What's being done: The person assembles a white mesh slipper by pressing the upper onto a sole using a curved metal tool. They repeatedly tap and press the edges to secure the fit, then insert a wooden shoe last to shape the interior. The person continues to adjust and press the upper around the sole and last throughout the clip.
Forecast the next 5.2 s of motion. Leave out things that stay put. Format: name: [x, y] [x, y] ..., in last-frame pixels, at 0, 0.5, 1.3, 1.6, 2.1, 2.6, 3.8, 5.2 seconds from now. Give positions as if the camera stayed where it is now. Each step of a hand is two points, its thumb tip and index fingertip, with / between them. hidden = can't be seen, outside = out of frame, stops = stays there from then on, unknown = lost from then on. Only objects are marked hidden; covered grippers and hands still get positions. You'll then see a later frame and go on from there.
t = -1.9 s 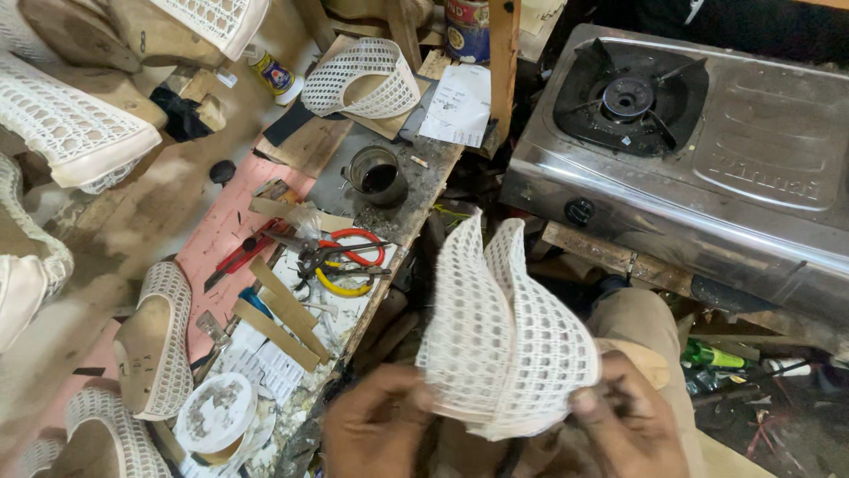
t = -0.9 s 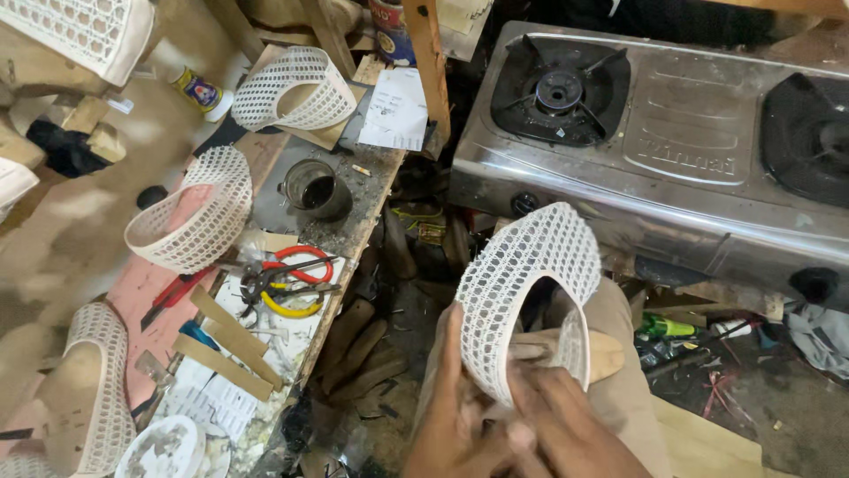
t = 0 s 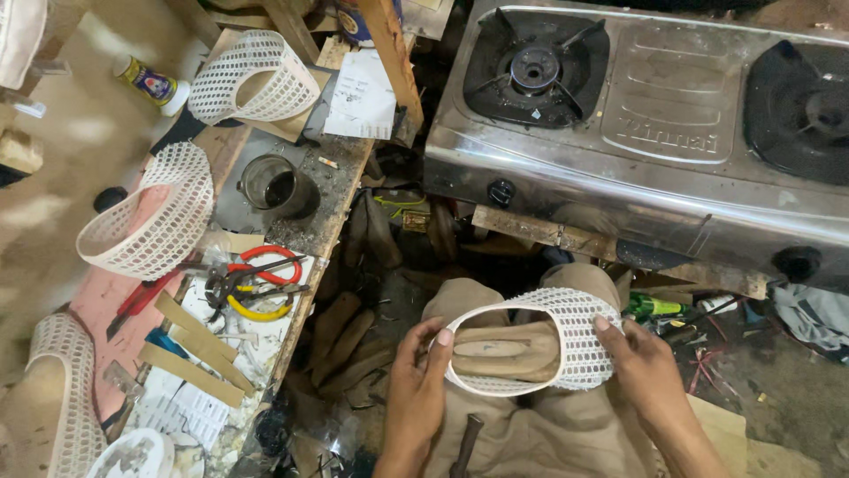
white mesh slipper upper: [550, 340] [547, 341] [540, 355] [535, 345] [529, 329] [555, 319] [387, 376] [467, 309]
wooden shoe last with insole: [511, 352] [511, 352] [525, 355] [520, 347] [511, 337] [513, 332] [341, 402] [462, 338]
dark metal pincers: [247, 281] [247, 281] [247, 281] [247, 281] [247, 281] [247, 281] [247, 281] [542, 318]
left hand: [449, 340]/[445, 322] [452, 361]/[437, 336] [469, 387]/[448, 349] [442, 380]/[423, 344] [444, 368]/[433, 334] [466, 359]/[432, 311] [363, 361]/[351, 324] [483, 311]/[472, 257]
right hand: [601, 325]/[595, 339] [604, 340]/[596, 346] [617, 347]/[604, 341] [632, 343]/[619, 335] [626, 331]/[610, 324] [665, 326]/[658, 313] [313, 259]/[297, 242] [537, 334]/[547, 335]

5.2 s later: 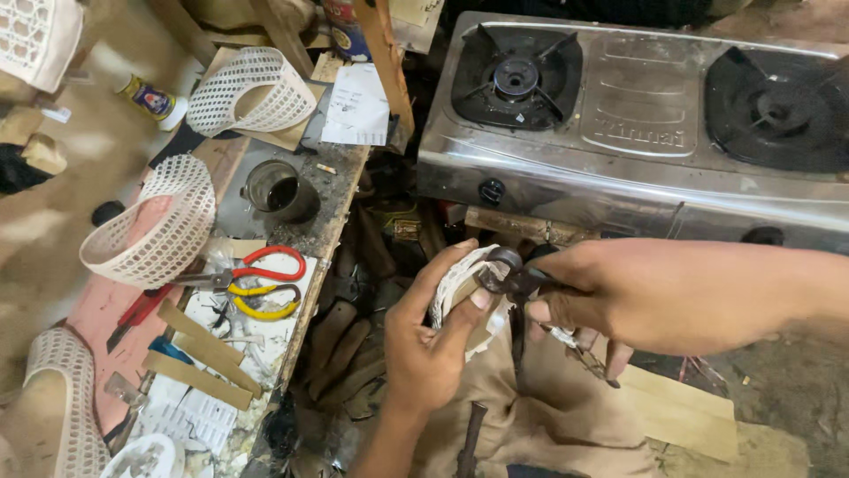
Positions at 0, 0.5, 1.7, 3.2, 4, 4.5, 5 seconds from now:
white mesh slipper upper: [467, 295] [433, 303] [430, 276] [426, 284] [420, 344] [442, 384] [469, 376]
wooden shoe last with insole: [471, 305] [441, 320] [431, 278] [432, 291] [418, 343] [439, 381] [476, 409]
dark metal pincers: [537, 299] [465, 302] [568, 439] hidden hidden hidden hidden
cobbler's hammer with black grip: [471, 445] [471, 445] [471, 445] [526, 325] outside stops
left hand: [482, 296]/[469, 247] [444, 303]/[432, 257] [398, 211]/[404, 196] [445, 276]/[413, 226] [370, 319]/[347, 292] [366, 353]/[352, 289] [437, 370]/[453, 349]
right hand: [534, 311]/[542, 315] [478, 330]/[467, 286] [503, 462]/[486, 440] [477, 320]/[473, 293] [497, 356]/[485, 328] [523, 386]/[480, 375] [506, 364]/[489, 351]

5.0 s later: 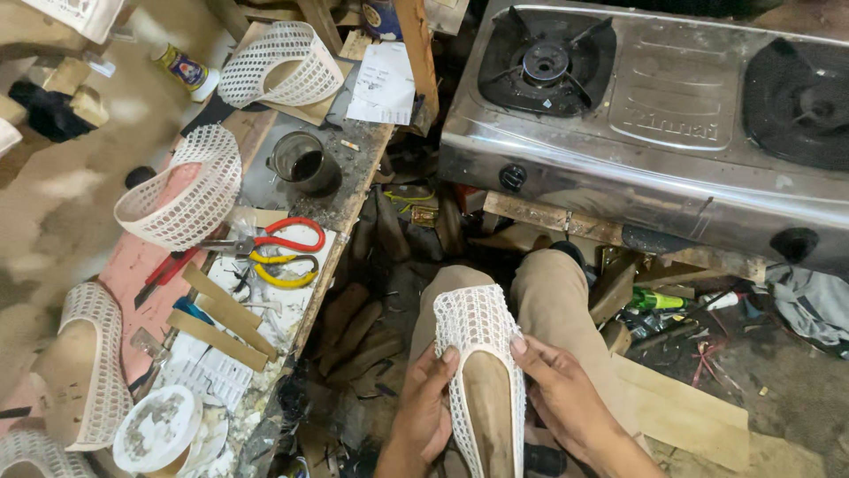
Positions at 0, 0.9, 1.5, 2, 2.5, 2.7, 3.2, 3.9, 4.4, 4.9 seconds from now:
white mesh slipper upper: [480, 358] [501, 327] [469, 345] [454, 336] [458, 312] [455, 314] [444, 324] [435, 342] [438, 318] [457, 305]
wooden shoe last with insole: [486, 392] [499, 320] [475, 348] [452, 325] [465, 312] [463, 314] [452, 324] [436, 342] [426, 337] [463, 308]
dark metal pincers: hidden [582, 442] [582, 442] [557, 434] [492, 319] [475, 316] [463, 322] [459, 328] [468, 341] [469, 346]
left hand: [449, 350]/[466, 332] [456, 360]/[457, 343] [471, 357]/[462, 303] [443, 316]/[434, 287] [457, 327]/[436, 289] [457, 332]/[433, 290] [458, 331]/[431, 280] [435, 326]/[425, 290] [396, 363]/[385, 329] [443, 354]/[425, 313]
right hand: [519, 349]/[502, 337] [530, 312]/[516, 297] [487, 345]/[468, 314] [562, 451]/[572, 426] [486, 337]/[497, 334] [491, 334]/[492, 329] [490, 337]/[475, 311] [472, 343]/[480, 336] [463, 355]/[465, 357] [481, 367]/[479, 353]

